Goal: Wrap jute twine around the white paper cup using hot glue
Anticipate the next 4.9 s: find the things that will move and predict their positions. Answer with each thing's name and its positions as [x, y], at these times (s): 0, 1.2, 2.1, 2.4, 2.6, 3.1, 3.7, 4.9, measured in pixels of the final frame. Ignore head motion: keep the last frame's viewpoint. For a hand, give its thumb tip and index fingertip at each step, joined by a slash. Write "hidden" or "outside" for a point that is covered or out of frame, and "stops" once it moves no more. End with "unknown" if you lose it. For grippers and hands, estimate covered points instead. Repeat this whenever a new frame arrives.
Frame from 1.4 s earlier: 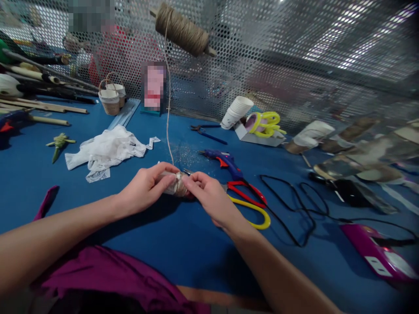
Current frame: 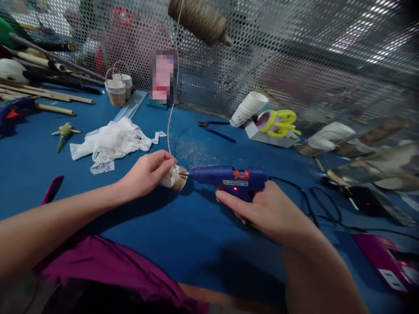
right hand: [214, 192]/[232, 206] [213, 193]/[220, 201] [213, 195]/[214, 199] [213, 194]/[217, 200] [213, 196]/[215, 201] [214, 198]/[217, 203] [215, 193]/[225, 201] [216, 189]/[238, 206]

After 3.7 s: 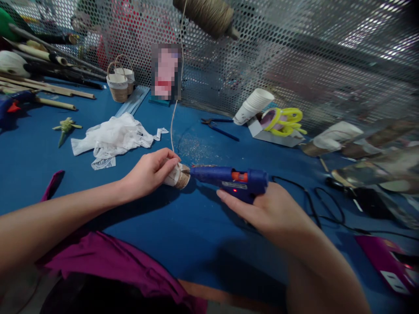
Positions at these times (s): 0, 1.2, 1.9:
blue hot glue gun: [236, 181] [237, 178] [233, 172]
right hand: [218, 191]/[228, 200] [219, 187]/[241, 205] [217, 183]/[231, 197]

